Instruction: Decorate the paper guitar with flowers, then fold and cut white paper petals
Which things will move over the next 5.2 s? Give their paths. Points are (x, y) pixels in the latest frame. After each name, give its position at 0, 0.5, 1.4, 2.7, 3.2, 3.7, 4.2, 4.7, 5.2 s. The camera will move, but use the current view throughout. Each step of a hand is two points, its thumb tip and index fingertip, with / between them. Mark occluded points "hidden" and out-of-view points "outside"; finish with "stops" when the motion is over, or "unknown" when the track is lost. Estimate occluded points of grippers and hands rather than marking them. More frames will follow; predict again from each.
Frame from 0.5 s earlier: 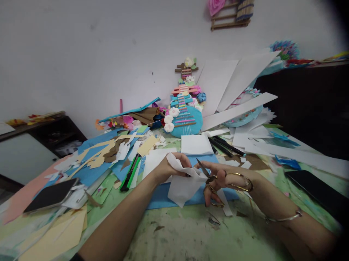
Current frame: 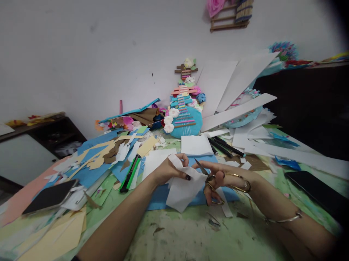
white paper sheet: (184, 186) (189, 181) (186, 179) stops
left hand: (191, 180)/(185, 167) (182, 167)/(183, 157) (184, 172)/(191, 163) (187, 169)/(186, 162) (188, 170)/(187, 164) (188, 172)/(188, 165) (185, 168)/(185, 161) (185, 164)/(185, 163) (185, 171)/(187, 165)
right hand: (211, 177)/(191, 167) (209, 176)/(192, 166) (210, 174)/(194, 173) (209, 176)/(197, 172) (210, 178)/(195, 174) (207, 180)/(196, 172) (204, 177)/(197, 170) (212, 170)/(197, 171) (209, 169)/(196, 172)

